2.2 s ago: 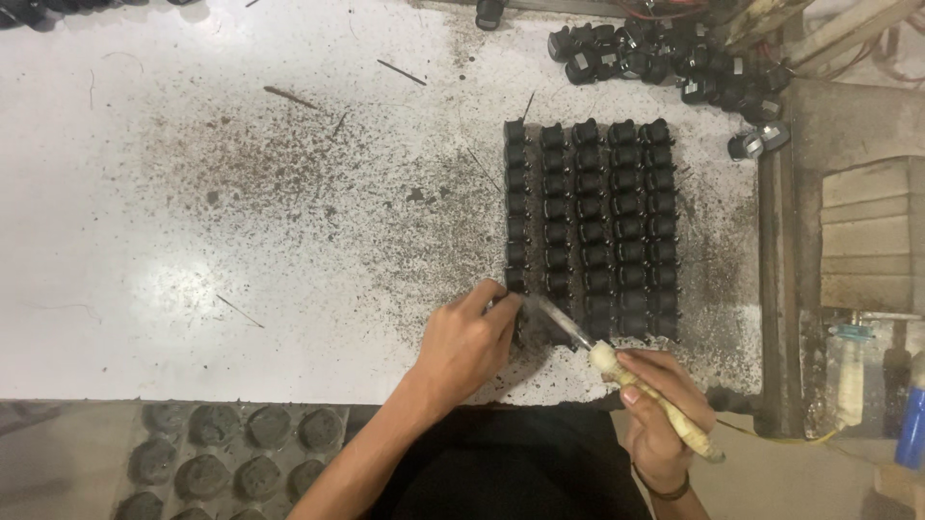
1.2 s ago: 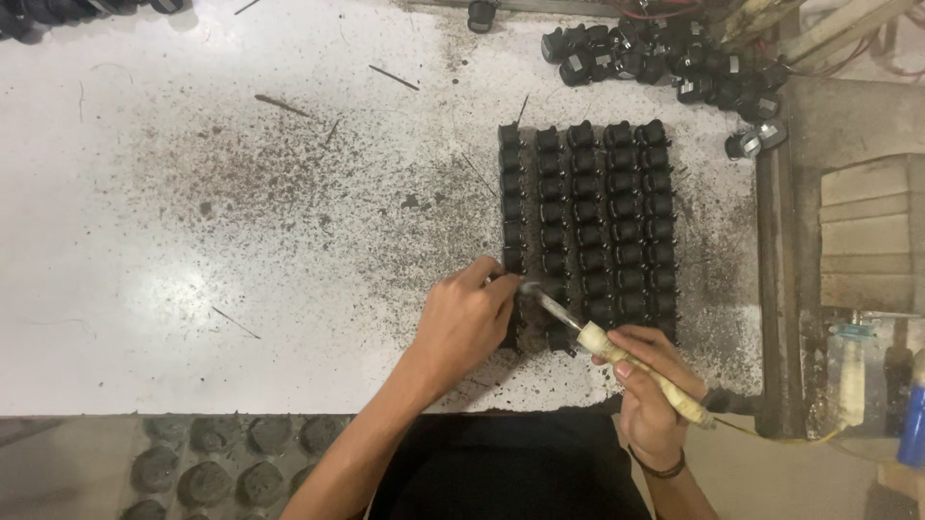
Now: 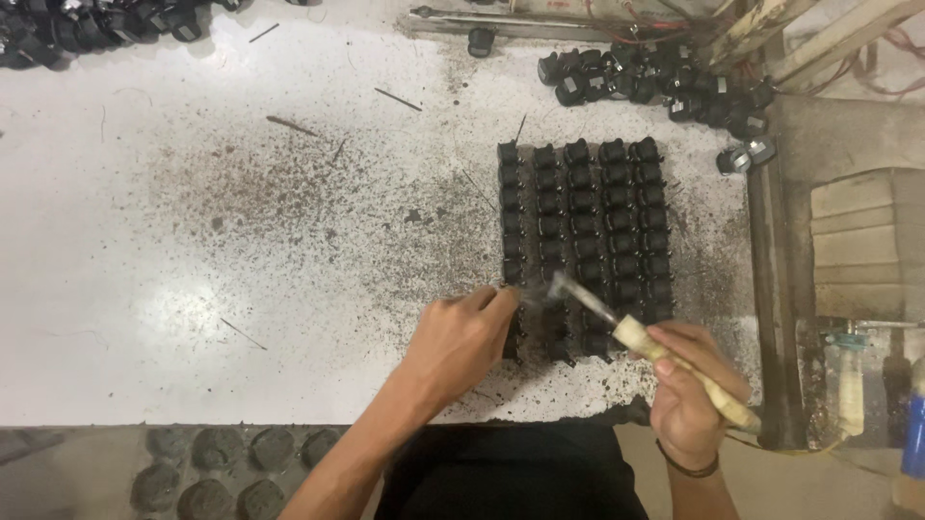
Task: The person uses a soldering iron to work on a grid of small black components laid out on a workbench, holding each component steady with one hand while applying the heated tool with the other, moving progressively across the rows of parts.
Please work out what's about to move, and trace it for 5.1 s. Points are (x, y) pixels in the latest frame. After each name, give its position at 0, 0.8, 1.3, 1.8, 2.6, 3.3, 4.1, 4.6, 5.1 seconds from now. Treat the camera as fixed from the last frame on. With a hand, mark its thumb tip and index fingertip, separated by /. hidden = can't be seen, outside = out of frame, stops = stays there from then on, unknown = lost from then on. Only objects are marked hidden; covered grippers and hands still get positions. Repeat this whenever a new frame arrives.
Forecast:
soldering iron with cream handle: (650, 348) (615, 335) (619, 330) (634, 322) (616, 303) (618, 301) (616, 275) stops
left hand: (503, 302)/(513, 295) (501, 286)/(516, 270) (499, 282)/(512, 270) (504, 278)/(514, 275) (504, 254)/(516, 243) (501, 251)/(513, 245) (493, 206)/(518, 182) (502, 227)/(509, 223) (500, 230)/(511, 223)
right hand: (658, 362)/(654, 340) (628, 343)/(620, 322) (631, 341)/(627, 319) (648, 333)/(640, 308) (629, 311)/(619, 290) (630, 309)/(624, 287) (627, 280)/(622, 263) stops

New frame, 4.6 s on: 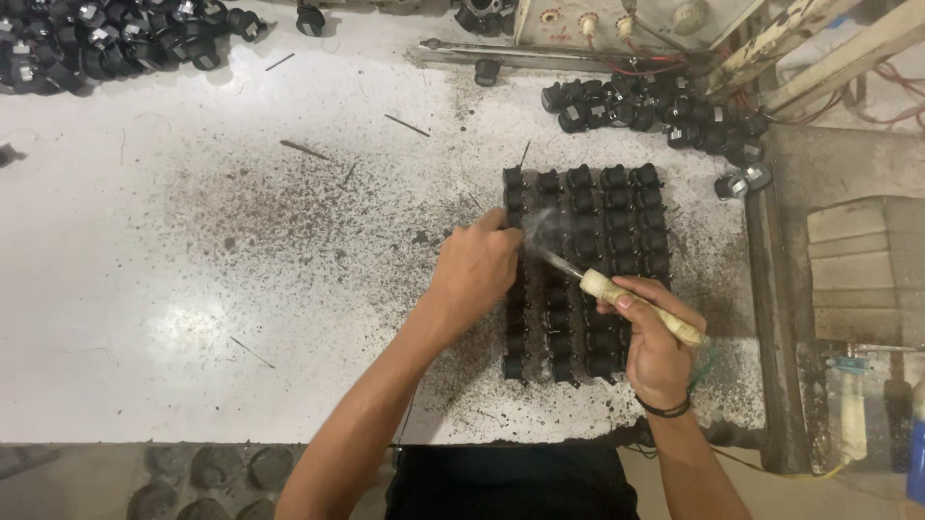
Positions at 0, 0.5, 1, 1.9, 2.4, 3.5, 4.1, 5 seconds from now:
soldering iron with cream handle: (614, 295) (617, 290) (617, 290) (611, 269) (618, 269) (612, 247) (606, 247) (603, 241)
thin solder wire: (409, 410) (408, 419) (412, 410) (399, 415) hidden (399, 408) (401, 408) (404, 392)
left hand: (506, 247)/(512, 244) (504, 250)/(515, 243) (515, 239)/(513, 237) (509, 223)/(517, 220) (516, 225)/(516, 225) (498, 186)/(516, 176) (510, 201)/(514, 197) (505, 198)/(512, 193)
right hand: (627, 298)/(620, 282) (630, 298)/(627, 281) (630, 296)/(623, 279) (628, 271)/(619, 257) (634, 271)/(626, 256) (624, 249)/(620, 235) (622, 251)/(616, 237) (614, 243)/(607, 228)

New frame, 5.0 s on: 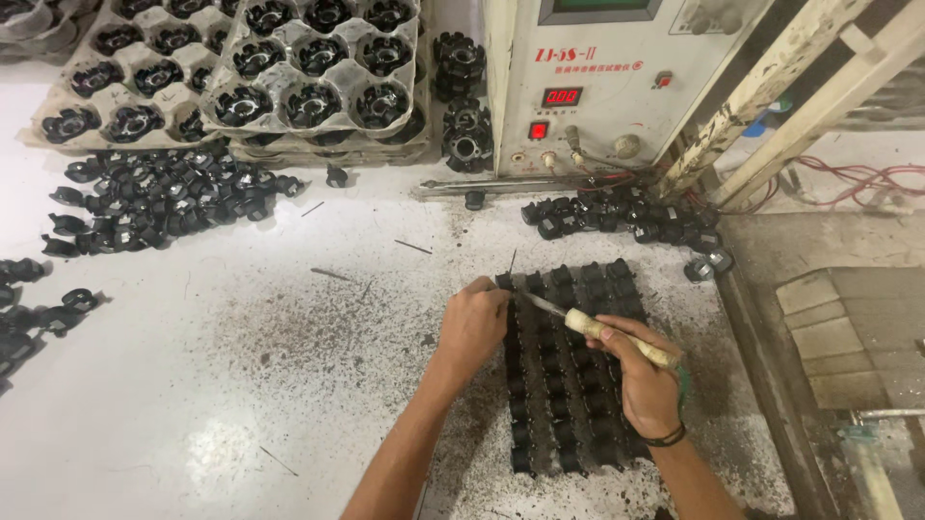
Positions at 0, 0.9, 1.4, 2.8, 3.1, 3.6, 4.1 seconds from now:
soldering iron with cream handle: (597, 331) (600, 295) (585, 302) (622, 301) stops
thin solder wire: (422, 498) (429, 434) (416, 492) (424, 482) (427, 494) (430, 510) (431, 515)
left hand: (503, 300)/(509, 295) (477, 227)/(488, 206) (495, 273)/(502, 270) (505, 212)/(514, 205) (520, 275)/(526, 270) stops
right hand: (606, 332)/(599, 319) (609, 291)/(599, 278) (589, 295)/(577, 282) (628, 295)/(620, 281) (618, 299)/(609, 285) stops

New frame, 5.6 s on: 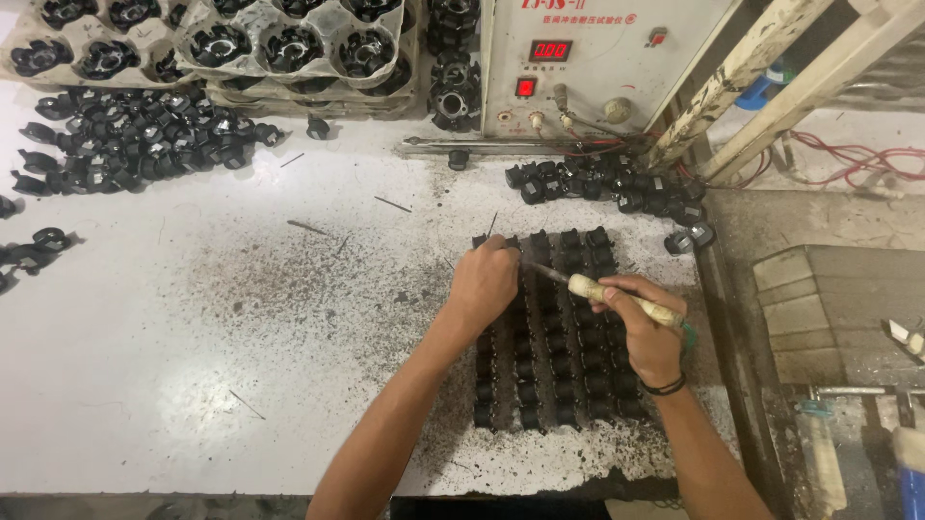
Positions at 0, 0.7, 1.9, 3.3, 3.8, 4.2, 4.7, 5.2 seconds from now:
soldering iron with cream handle: (601, 293) (599, 292) (614, 310) (613, 334) (614, 338) (616, 336) (644, 333) (620, 361)
left hand: (512, 260)/(513, 264) (514, 257)/(516, 253) (515, 284)/(516, 283) (510, 308)/(517, 299) (519, 305)/(519, 306) (516, 302)/(526, 296) (508, 299)/(507, 294) (519, 327)/(525, 320)
right hand: (610, 288)/(602, 278) (610, 289)/(603, 280) (624, 311)/(616, 301) (628, 335)/(619, 324) (628, 334)/(620, 325) (632, 334)/(623, 324) (657, 333)/(645, 322) (638, 362)/(628, 351)

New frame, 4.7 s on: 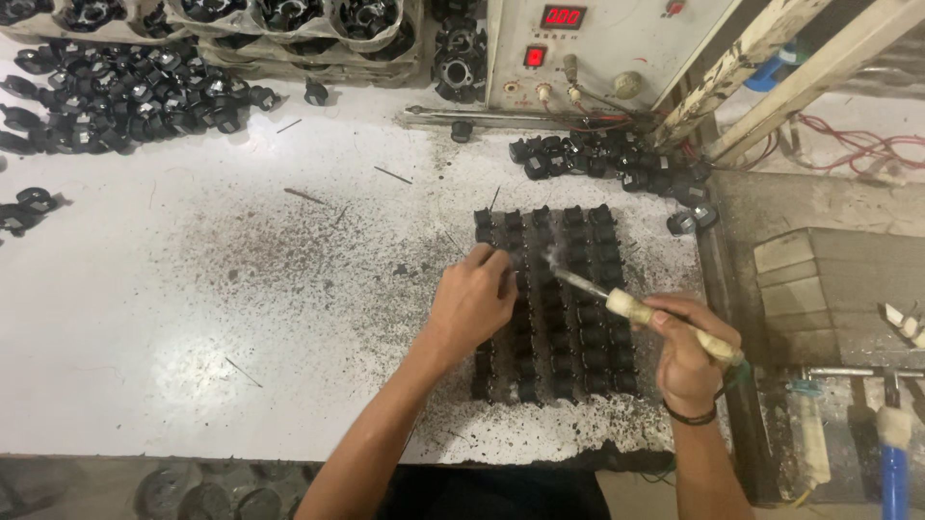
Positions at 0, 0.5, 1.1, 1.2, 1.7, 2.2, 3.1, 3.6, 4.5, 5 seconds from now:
soldering iron with cream handle: (642, 313) (617, 340) (616, 348) (623, 344) (649, 339) (618, 368) (614, 377) (612, 375) (611, 374) (623, 393)
left hand: (507, 277)/(506, 271) (517, 305)/(523, 298) (516, 306)/(527, 297) (514, 305)/(524, 297) (512, 295)/(509, 291) (519, 325)/(524, 319) (519, 321)/(524, 320) (515, 322)/(520, 318) (515, 323)/(522, 311) (517, 352)/(525, 337)
right hand: (654, 313)/(643, 302) (634, 342)/(624, 330) (632, 351)/(625, 337) (637, 349)/(628, 333) (665, 346)/(654, 330) (638, 373)/(629, 360) (626, 383)/(620, 368) (625, 379)/(619, 364) (628, 376)/(622, 363) (640, 398)/(631, 383)

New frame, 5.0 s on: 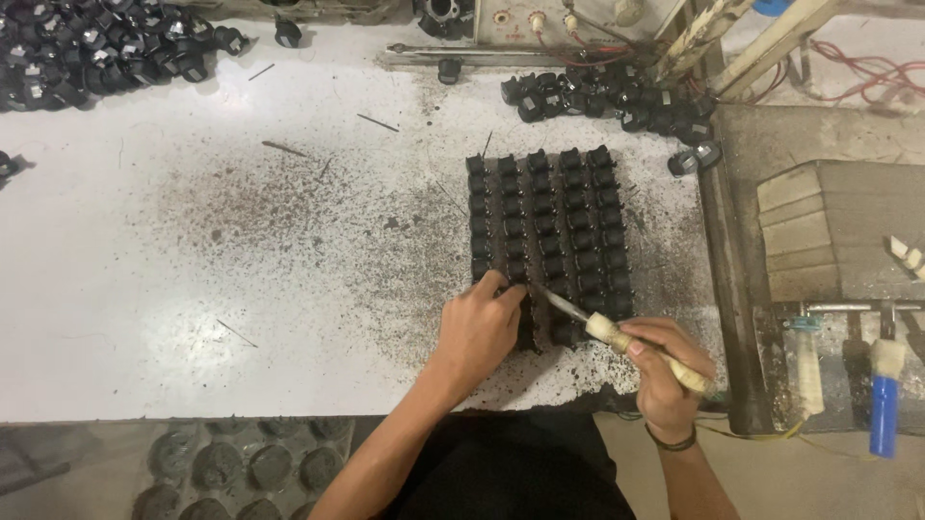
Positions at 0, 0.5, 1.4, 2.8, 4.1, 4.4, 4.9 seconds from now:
soldering iron with cream handle: (620, 339) (623, 335) (624, 341) (627, 371) (637, 404) (633, 399) (628, 409)
left hand: (513, 304)/(521, 288) (509, 300)/(523, 284) (517, 297)/(521, 287) (518, 322)/(525, 313) (513, 358)/(525, 338) (518, 361)/(530, 338) (519, 353)/(528, 339)
right hand: (638, 344)/(629, 329) (645, 339)/(633, 326) (639, 341)/(632, 330) (636, 380)/(630, 363) (654, 414)/(645, 394) (653, 407)/(640, 386) (648, 419)/(642, 398)

